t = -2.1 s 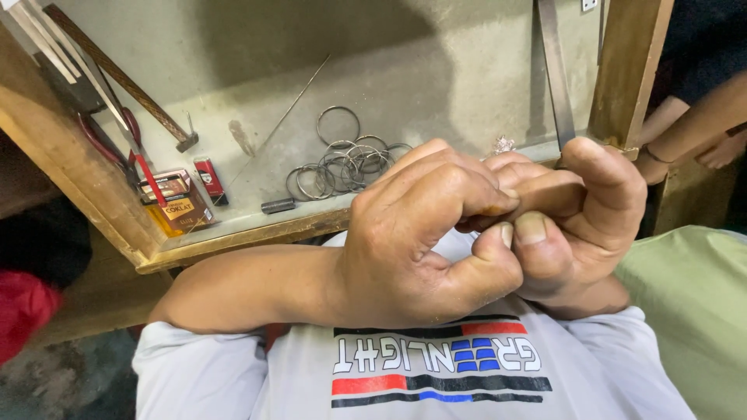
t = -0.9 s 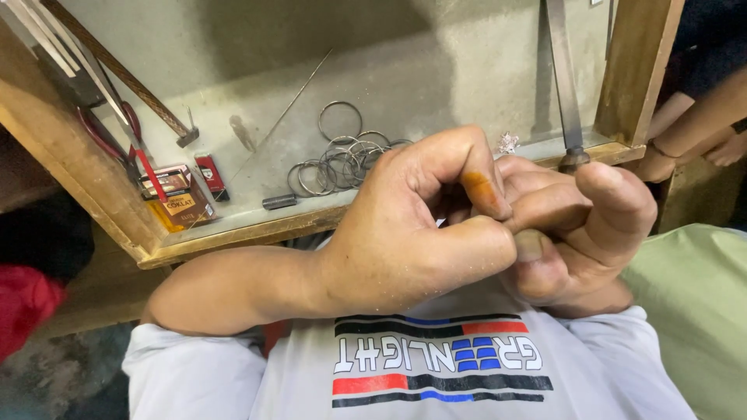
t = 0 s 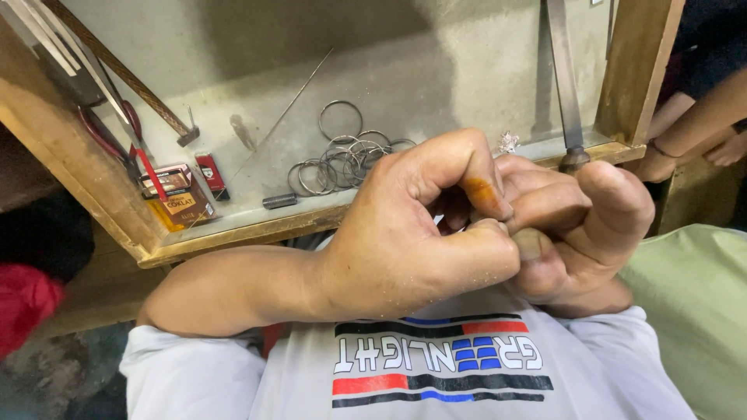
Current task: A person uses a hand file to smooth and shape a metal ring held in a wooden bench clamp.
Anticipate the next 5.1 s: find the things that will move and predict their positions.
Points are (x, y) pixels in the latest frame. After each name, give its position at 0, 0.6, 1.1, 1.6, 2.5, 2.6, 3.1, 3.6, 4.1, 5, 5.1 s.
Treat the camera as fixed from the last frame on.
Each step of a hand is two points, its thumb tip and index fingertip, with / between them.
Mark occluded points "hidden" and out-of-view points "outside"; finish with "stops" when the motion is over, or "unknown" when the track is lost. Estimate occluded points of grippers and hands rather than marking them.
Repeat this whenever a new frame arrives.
flat hand file with wooden handle: (568, 100) (568, 100) (568, 100) (568, 100) (568, 100) (568, 100) (574, 113) outside outside outside outside
thin metal bangle ring: hidden hidden hidden hidden hidden hidden outside (449, 60) (452, 66) outside outside
left hand: (491, 234)/(472, 215) (491, 226)/(480, 214) (496, 226)/(480, 211) (507, 157)/(466, 182) outside outside outside (410, 72)/(420, 79) (441, 35)/(452, 8) outside outside
right hand: (530, 249)/(608, 180) (533, 239)/(607, 164) (533, 235)/(611, 160) (546, 204)/(624, 112) (505, 148)/(510, 119) (518, 151)/(524, 129) (602, 167)/(596, 148) (572, 167)/(592, 152) (483, 64)/(502, 51) outside outside

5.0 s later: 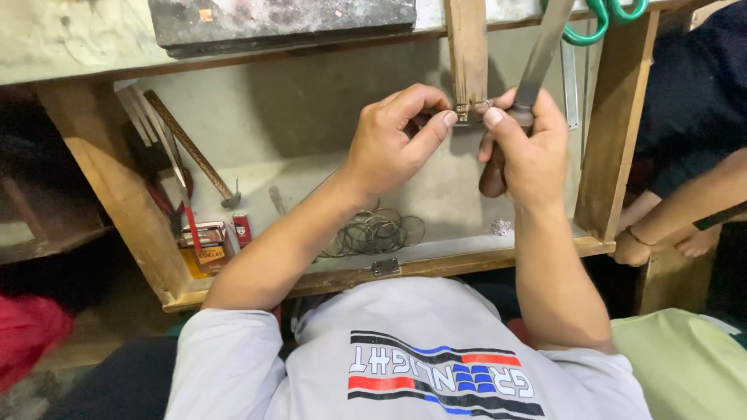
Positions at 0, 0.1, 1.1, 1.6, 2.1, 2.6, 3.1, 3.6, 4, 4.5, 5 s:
flat hand file with wooden handle: (536, 70) (543, 79) (470, 140) (472, 114) (472, 102) (473, 101) (567, 144) (582, 190) (557, 186) (545, 207) (542, 206)
thin metal bangle ring: (469, 115) (471, 114) (460, 113) (459, 112) (458, 112) (460, 113) (459, 112) (487, 163) (490, 187) (484, 226) (465, 257)
left hand: (449, 113)/(446, 111) (449, 113)/(449, 111) (456, 113)/(443, 120) (454, 111)/(441, 121) (453, 113)/(442, 122) (454, 113)/(442, 123) (456, 115)/(443, 120) (459, 161)/(460, 164) (464, 197)/(473, 186) (457, 257)/(454, 248) (430, 243)/(443, 246)
right hand: (491, 113)/(499, 104) (499, 109)/(508, 103) (441, 211)/(478, 177) (441, 181)/(481, 145) (441, 168)/(485, 127) (442, 164)/(486, 125) (490, 212)/(546, 185) (541, 231)/(565, 202) (539, 234)/(564, 199) (537, 235)/(561, 201) (536, 228)/(562, 192)

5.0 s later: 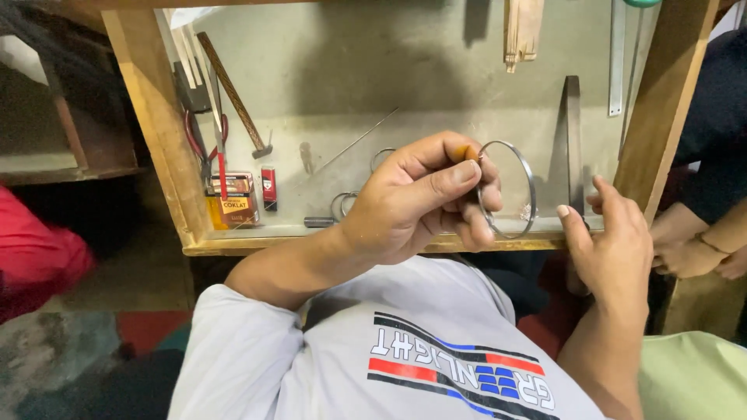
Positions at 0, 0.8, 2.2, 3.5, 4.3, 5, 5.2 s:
flat hand file with wooden handle: (575, 187) (568, 177) (568, 177) (514, 111) (511, 99) stops
thin metal bangle ring: (507, 189) (461, 213) (487, 63) (504, 62) stops
left hand: (471, 172)/(483, 179) (494, 195)/(508, 191) (491, 63)/(489, 66) (495, 63)/(487, 70) (499, 61)/(485, 69) stops
right hand: (566, 212)/(597, 178) (546, 216)/(537, 197) (568, 163)/(576, 151) (494, 185)/(517, 149) (488, 173)/(513, 134) (487, 163)/(514, 125) (496, 162)/(519, 122)

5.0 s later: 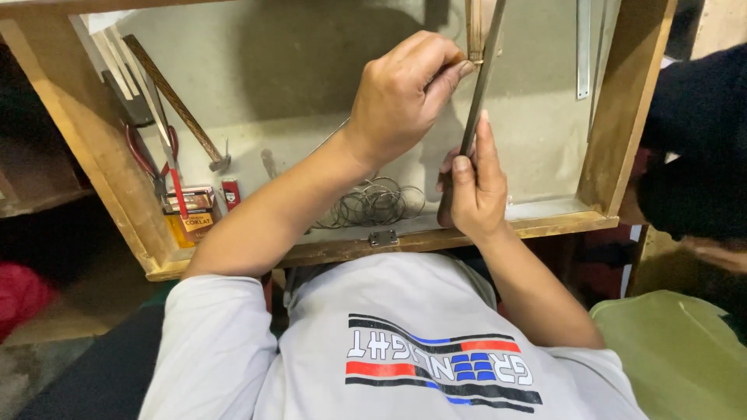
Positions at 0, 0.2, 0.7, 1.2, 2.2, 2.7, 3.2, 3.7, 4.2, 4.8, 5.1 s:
flat hand file with wooden handle: (476, 99) (478, 100) (485, 64) (485, 66) (481, 98) (482, 102) (591, 151) (571, 176) (557, 109) (512, 75) (477, 89)
thin metal bangle ring: (475, 62) (473, 60) (473, 59) (473, 58) (473, 58) (473, 59) (488, 103) (507, 141) (487, 145) (465, 55) (472, 55)
left hand: (466, 63)/(449, 73) (464, 59)/(447, 70) (458, 60)/(447, 67) (460, 58)/(447, 69) (463, 58)/(445, 74) (465, 59)/(443, 74) (466, 96)/(458, 106) (487, 136)/(484, 147) (474, 122)/(466, 133) (460, 58)/(450, 60) (459, 56)/(451, 63)
right hand: (461, 161)/(485, 120) (470, 159)/(491, 117) (481, 107)/(503, 59) (482, 111)/(502, 63) (473, 161)/(489, 122) (474, 167)/(490, 131) (570, 199)/(598, 165) (566, 204)/(582, 169) (519, 130)/(540, 98) (499, 124)/(529, 74) (468, 153)/(485, 109)

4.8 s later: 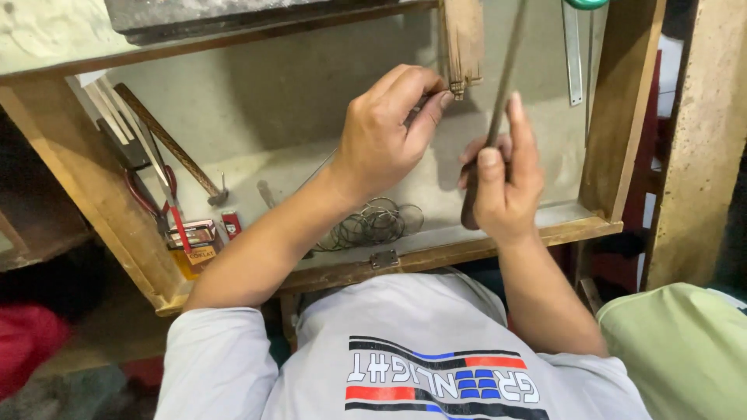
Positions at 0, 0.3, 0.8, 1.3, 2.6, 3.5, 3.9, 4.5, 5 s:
flat hand file with wooden handle: (500, 103) (466, 114) (470, 85) (472, 91) (558, 181) (570, 198) stops
thin metal bangle ring: (449, 91) (455, 91) (457, 91) (458, 91) (498, 185) (512, 241) (507, 250) stops
left hand: (445, 94)/(435, 97) (443, 92)/(435, 100) (439, 92)/(434, 100) (443, 94)/(437, 102) (479, 176)/(477, 182) (492, 260)/(501, 250) (483, 269)/(497, 265) stops
right hand: (490, 152)/(516, 100) (462, 178)/(476, 134) (468, 136)/(486, 89) (468, 137)/(487, 89) (548, 208)/(568, 171) (527, 252)/(540, 244) (524, 265)/(534, 249) (523, 267)/(531, 252) (528, 263)/(535, 246)

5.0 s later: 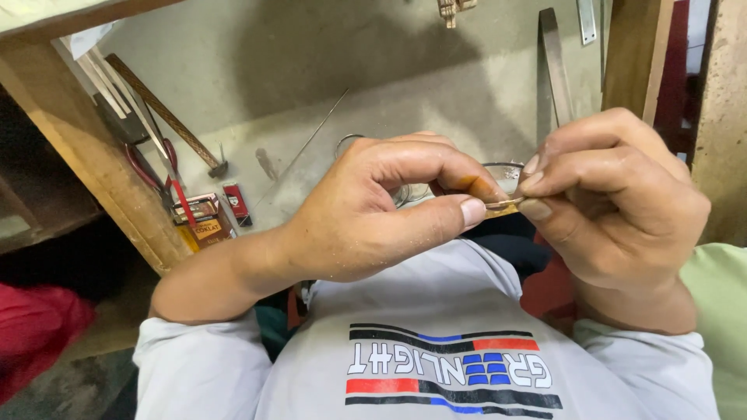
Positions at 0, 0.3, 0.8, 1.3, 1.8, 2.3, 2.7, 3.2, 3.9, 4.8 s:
thin metal bangle ring: (502, 184) (508, 175) (514, 162) (521, 166) (521, 162) (521, 164) (538, 162) (486, 118) (509, 194) (510, 207)
left hand: (475, 208)/(495, 198) (483, 202)/(500, 191) (489, 191)/(511, 176) (500, 191)/(521, 173) (498, 184)/(518, 168) (499, 187)/(519, 173) (520, 174)/(534, 164) (499, 134)/(529, 116) (497, 168)/(492, 140) (489, 223)/(499, 217)
right hand: (527, 198)/(535, 181) (533, 188)/(541, 173) (534, 168)/(548, 158) (541, 160)/(552, 149) (538, 155)/(550, 145) (536, 162)/(550, 152) (556, 163)/(562, 156) outside (572, 148)/(560, 118) (535, 225)/(538, 205)

